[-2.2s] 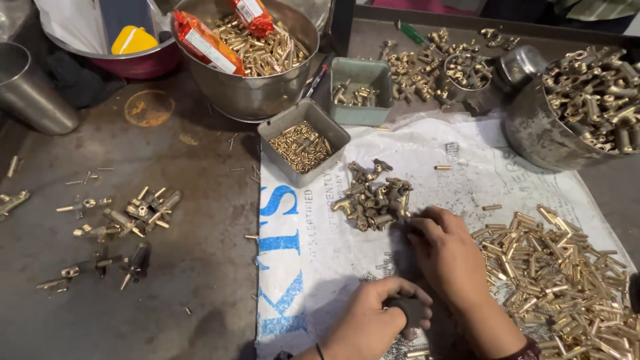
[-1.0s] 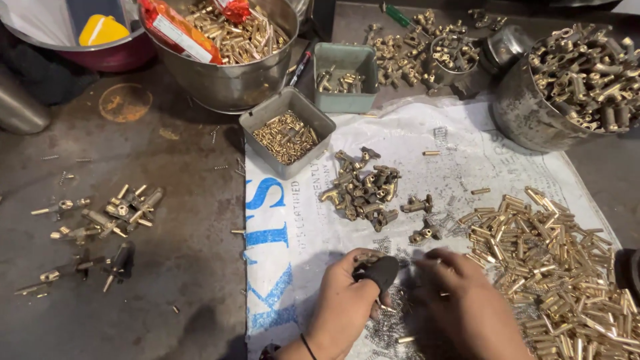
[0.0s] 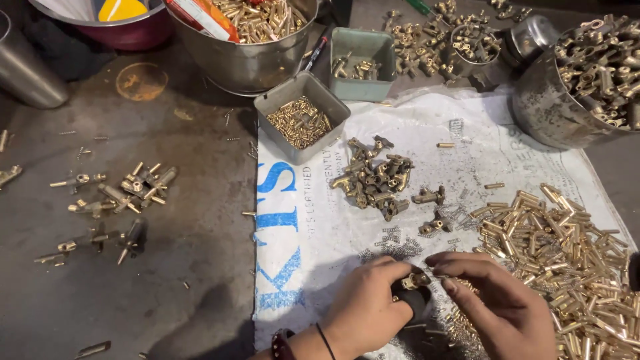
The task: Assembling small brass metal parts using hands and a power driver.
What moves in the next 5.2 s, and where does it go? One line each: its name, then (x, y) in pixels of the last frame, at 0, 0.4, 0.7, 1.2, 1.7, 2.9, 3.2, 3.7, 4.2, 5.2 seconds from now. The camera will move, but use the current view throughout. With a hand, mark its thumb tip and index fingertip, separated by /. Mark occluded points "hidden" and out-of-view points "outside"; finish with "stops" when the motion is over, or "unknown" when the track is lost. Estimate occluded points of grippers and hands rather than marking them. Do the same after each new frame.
brass flanged housing: (415, 281) (410, 278) (401, 273) (400, 279) (403, 277) hidden hidden (386, 294) (394, 292) hidden
left hand: (408, 301)/(413, 278) (417, 299)/(421, 281) (414, 288)/(419, 277) (412, 295)/(424, 283) (407, 297)/(419, 282) (422, 294)/(426, 311) (419, 285)/(423, 315) (385, 267)/(399, 286) (388, 269)/(391, 283) (395, 271)/(413, 259)
right hand: (445, 290)/(438, 276) (466, 277)/(460, 256) (491, 240)/(497, 222) (476, 212)/(477, 199) (452, 264)/(446, 247) (475, 276)/(473, 261) (468, 265)/(469, 251) (425, 298)/(419, 280) (411, 302)/(413, 289) (443, 241)/(437, 226)

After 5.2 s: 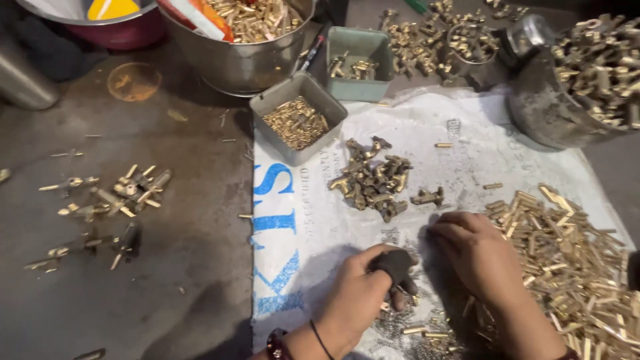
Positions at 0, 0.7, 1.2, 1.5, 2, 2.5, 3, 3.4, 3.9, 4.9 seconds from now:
brass flanged housing: hidden (397, 288) (410, 273) (404, 276) (411, 284) (406, 287) (400, 291) (399, 290) (397, 289) (401, 293)
left hand: (396, 269)/(413, 257) (401, 304)/(400, 280) (412, 285)/(416, 270) (406, 294)/(410, 273) (421, 305)/(417, 293) (422, 299)/(425, 305) (408, 271)/(423, 278) (406, 271)/(420, 278) (405, 254)/(419, 283) (401, 269)/(412, 278)
right hand: (443, 239)/(437, 224) (414, 298)/(416, 282) (489, 186)/(492, 177) (447, 264)/(439, 249) (437, 284)/(433, 268) (474, 299)/(474, 265) (475, 265)/(478, 253) (461, 254)/(464, 244) (462, 259)/(465, 248) (423, 297)/(429, 285)

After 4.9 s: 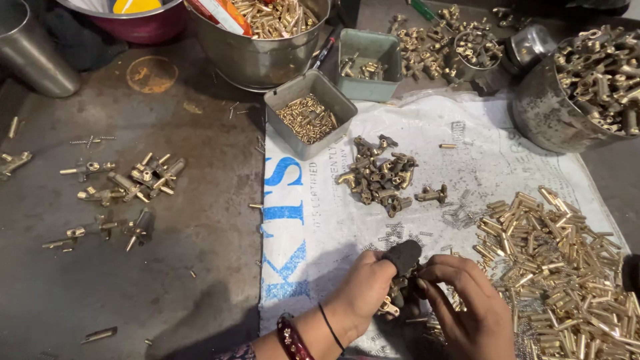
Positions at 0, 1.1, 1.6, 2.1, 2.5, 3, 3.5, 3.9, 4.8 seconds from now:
brass flanged housing: (431, 195) (431, 195) (404, 241) (396, 241) (422, 264) (408, 248) (399, 246) (404, 267) (399, 270)
left hand: (403, 260)/(413, 269) (190, 209)/(174, 188) (420, 245)/(416, 233) (411, 247)/(414, 234) (442, 280)/(446, 262) (430, 251)/(429, 241) (415, 258)/(427, 240) (411, 286)/(422, 267) (430, 288)/(436, 303)
right hand: (424, 287)/(430, 274) (475, 243)/(480, 229) (442, 197)/(441, 179) (435, 222)/(436, 209) (455, 246)/(450, 236) (446, 165)/(448, 158) (412, 299)/(415, 282) (450, 275)/(447, 261) (479, 269)/(473, 253)

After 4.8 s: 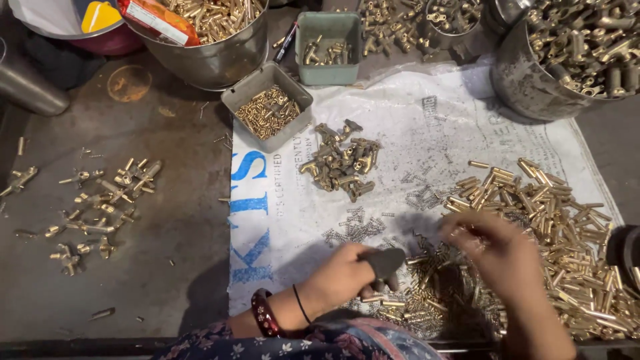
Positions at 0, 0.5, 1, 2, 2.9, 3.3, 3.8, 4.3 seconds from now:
brass flanged housing: (367, 252) (366, 253) (374, 265) hidden hidden hidden hidden hidden
brass flanged housing: hidden hidden hidden (347, 241) (364, 238) (364, 243) (370, 255) (370, 257)
left hand: (388, 269)/(396, 283) (370, 224)/(378, 256) (366, 242)/(376, 254) (363, 250)/(367, 238) (371, 255)/(380, 242) (372, 256)/(372, 242) (372, 269)/(371, 259) (387, 272)/(390, 262)
right hand: (439, 250)/(435, 234) (439, 219)/(446, 210) (385, 267)/(389, 254) (424, 189)/(419, 170) (459, 178)/(458, 166) (441, 200)/(438, 192) (392, 248)/(385, 239) (400, 257)/(396, 244)

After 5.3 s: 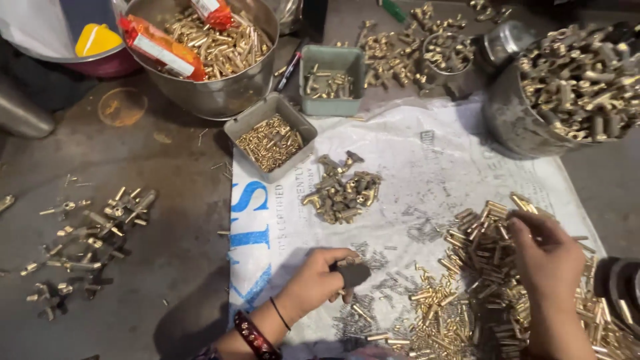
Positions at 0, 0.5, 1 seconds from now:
brass flanged housing: (348, 262) (369, 272) (385, 297)
left hand: (360, 276)/(367, 274) (372, 294)/(384, 281) (390, 315)/(384, 300)
right hand: (504, 224)/(507, 214) (464, 221)/(465, 208) (409, 292)/(405, 278)

